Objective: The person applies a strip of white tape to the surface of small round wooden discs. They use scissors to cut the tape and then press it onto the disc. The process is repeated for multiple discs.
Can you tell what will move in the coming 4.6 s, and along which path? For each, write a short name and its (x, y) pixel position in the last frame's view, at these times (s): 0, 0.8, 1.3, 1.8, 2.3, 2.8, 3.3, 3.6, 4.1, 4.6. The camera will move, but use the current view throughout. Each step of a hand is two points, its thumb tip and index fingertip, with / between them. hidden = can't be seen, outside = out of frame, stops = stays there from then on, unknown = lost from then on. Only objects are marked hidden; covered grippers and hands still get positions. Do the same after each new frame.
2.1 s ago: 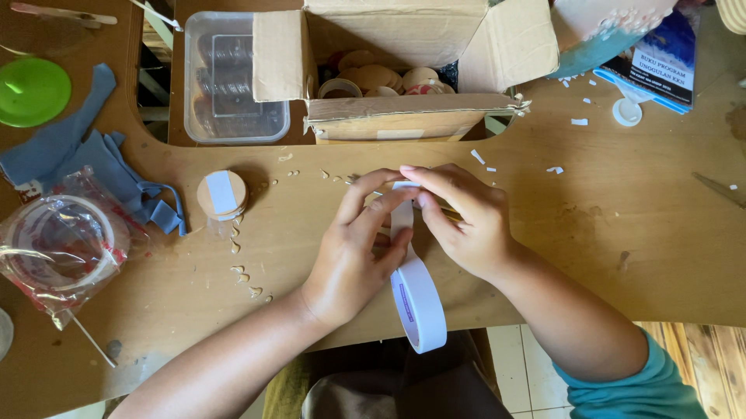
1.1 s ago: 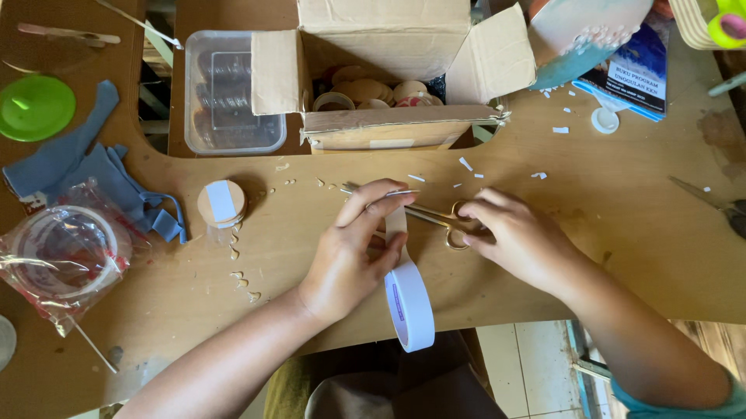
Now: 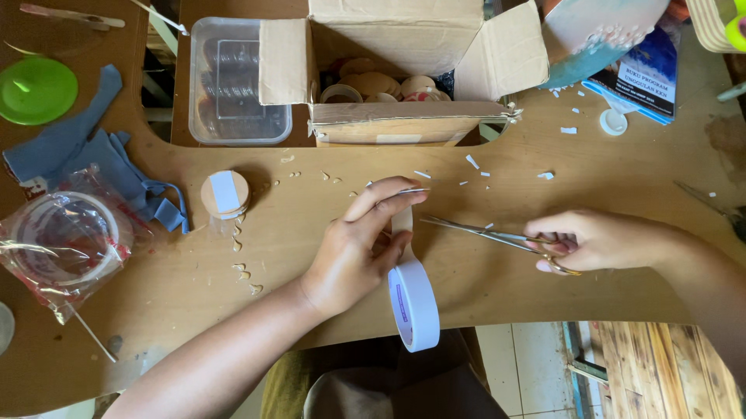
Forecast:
gold-handled scissors: (511, 240) (505, 218) (504, 216) (504, 216) (501, 215) (498, 217) (498, 218) (496, 216) (492, 219) (469, 207)
round wooden disc: (411, 191) (414, 195) (414, 195) (414, 195) (414, 195) (413, 194) (411, 192) (410, 189) (410, 178) (406, 171)
left hand: (398, 233)/(423, 198) (399, 229)/(424, 206) (397, 230)/(423, 206) (398, 230)/(424, 206) (400, 233)/(425, 208) (401, 233)/(425, 206) (403, 234)/(423, 204) (398, 236)/(422, 201) (397, 232)/(419, 187) (399, 230)/(414, 179)
right hand: (538, 267)/(556, 261) (523, 244)/(525, 240) (522, 240)/(532, 238) (522, 242)/(540, 239) (522, 237)/(535, 242) (518, 239)/(538, 244) (515, 237)/(557, 228) (516, 236)/(557, 230) (513, 241)/(549, 235) (486, 238)/(513, 234)

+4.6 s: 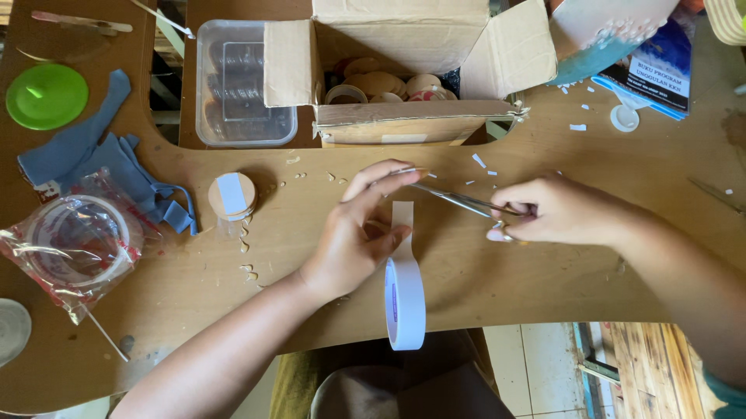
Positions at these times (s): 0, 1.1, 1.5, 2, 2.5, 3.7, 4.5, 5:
roll of white tape: (404, 303) (390, 294) (392, 294) (406, 294) (408, 281) stops
gold-handled scissors: (476, 206) (438, 204) (382, 174) stops
round wooden disc: (411, 170) (398, 162) (392, 167) (394, 166) (397, 175) (417, 197) (413, 193) (406, 190)
left hand: (405, 230)/(419, 178) (404, 217)/(400, 159) (374, 207)/(396, 159) (370, 206)/(401, 155) (382, 194)/(399, 166) (403, 206)/(406, 204) (396, 203)/(400, 201) (391, 195)/(397, 195)
right hand: (493, 237)/(521, 232) (451, 245)/(444, 214) (416, 260)/(402, 253) (438, 264)/(423, 255) (433, 254)/(429, 249) (409, 180)/(425, 182) (399, 189)/(413, 176) (425, 181)/(419, 172)

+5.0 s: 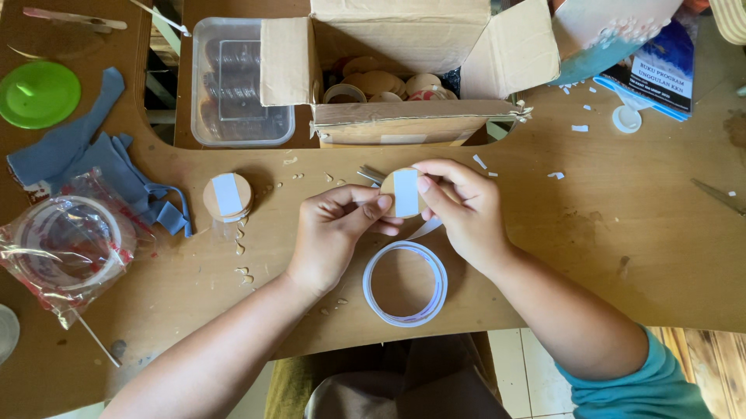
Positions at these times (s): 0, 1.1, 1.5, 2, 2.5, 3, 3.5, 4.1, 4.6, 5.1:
round wooden disc: (404, 193) (401, 191) (402, 193) (399, 192) (410, 201) (410, 201) (413, 203) (401, 193) (403, 194) (414, 208)
left hand: (389, 198)/(395, 198) (382, 194)/(387, 199) (384, 195)/(388, 198) (381, 194)/(388, 197) (395, 206)/(399, 210) (394, 203)/(400, 202) (397, 211)/(403, 207) (378, 188)/(388, 198) (379, 190)/(389, 198) (393, 208)/(402, 208)
right hand: (424, 183)/(418, 175) (405, 200)/(408, 166) (393, 212)/(401, 171) (404, 216)/(400, 173) (402, 199)/(408, 190) (425, 173)/(408, 189) (416, 181)/(415, 180) (398, 212)/(397, 173) (408, 205)/(401, 176) (425, 175)/(419, 196)

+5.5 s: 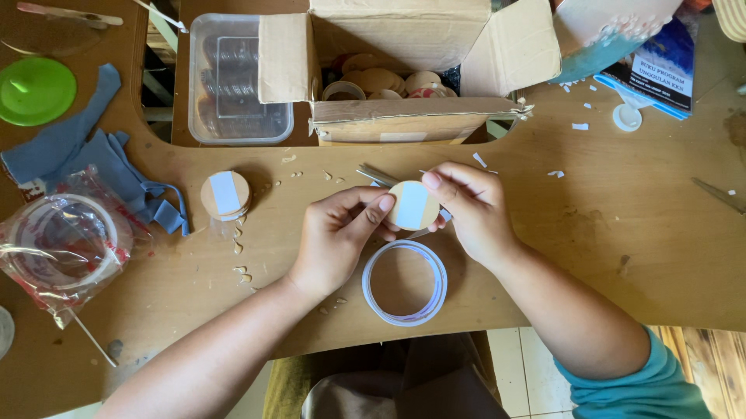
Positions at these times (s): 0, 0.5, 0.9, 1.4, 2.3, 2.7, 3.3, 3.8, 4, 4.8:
round wooden disc: (411, 205) (411, 204) (345, 153) (211, 180) (224, 190) stops
left hand: (390, 200)/(400, 199) (390, 203)/(401, 201) (318, 155)/(326, 155) (186, 187)/(187, 185) (194, 199)/(191, 185) (170, 190)/(167, 177) (361, 172)/(367, 161) (364, 174)/(372, 164) (364, 175)/(372, 163) (367, 181)/(376, 168)
right hand: (427, 176)/(418, 198) (426, 172)/(417, 190) (438, 164)/(425, 176) (441, 156)/(430, 168) (446, 159)/(440, 171) (442, 160)/(434, 171) (522, 132)/(494, 140) (444, 35)/(435, 29) (408, 65)/(402, 63) (398, 75)/(400, 74)

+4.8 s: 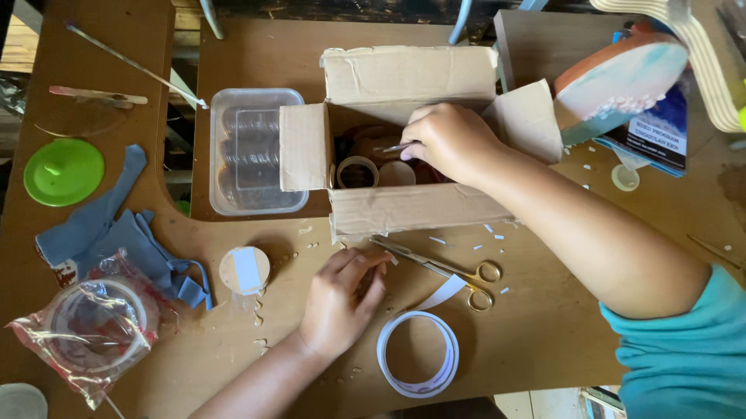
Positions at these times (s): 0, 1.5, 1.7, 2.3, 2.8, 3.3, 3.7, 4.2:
round wooden disc: (399, 148) (419, 278) (419, 278) (423, 293) (429, 288) (432, 301) (413, 278) (414, 278)
left hand: (381, 269)/(389, 257) (397, 278)/(401, 266) (398, 280)/(392, 256) (428, 322)/(433, 319) (401, 289)/(418, 276) (416, 303)/(430, 294) (403, 282)/(408, 260) (407, 285)/(412, 262)
right hand: (407, 153)/(408, 151) (436, 285)/(419, 278) (431, 295)/(422, 269) (407, 299)/(401, 268) (409, 308)/(413, 266) (429, 280)/(412, 274) (432, 281)/(427, 260) (432, 273)/(427, 257)

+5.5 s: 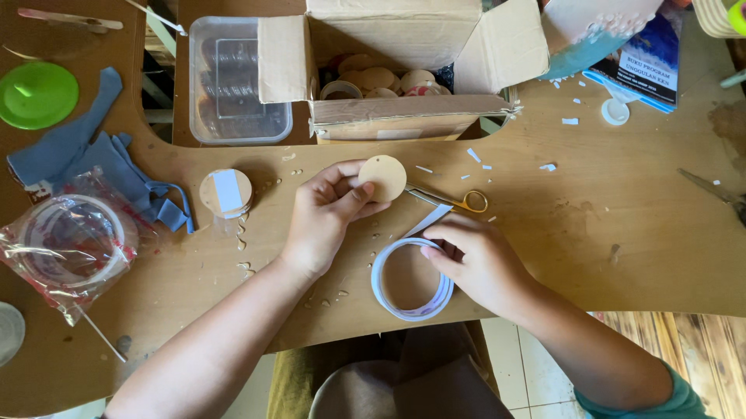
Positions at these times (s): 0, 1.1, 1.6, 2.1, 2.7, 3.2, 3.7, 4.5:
roll of white tape: (411, 279) (411, 275) (403, 273) (392, 270) (391, 265) (397, 267) stops
left hand: (370, 184)/(375, 164) (390, 197)/(389, 187) (388, 197)/(387, 191) (371, 198)/(371, 190) (367, 186)/(363, 151) (378, 189)/(387, 175) (380, 191)/(393, 169) (381, 195)/(393, 172)
right hand: (431, 249)/(420, 238) (410, 242)/(405, 232) (414, 240)/(414, 215) (394, 203)/(398, 187) (411, 191)/(410, 189) stops

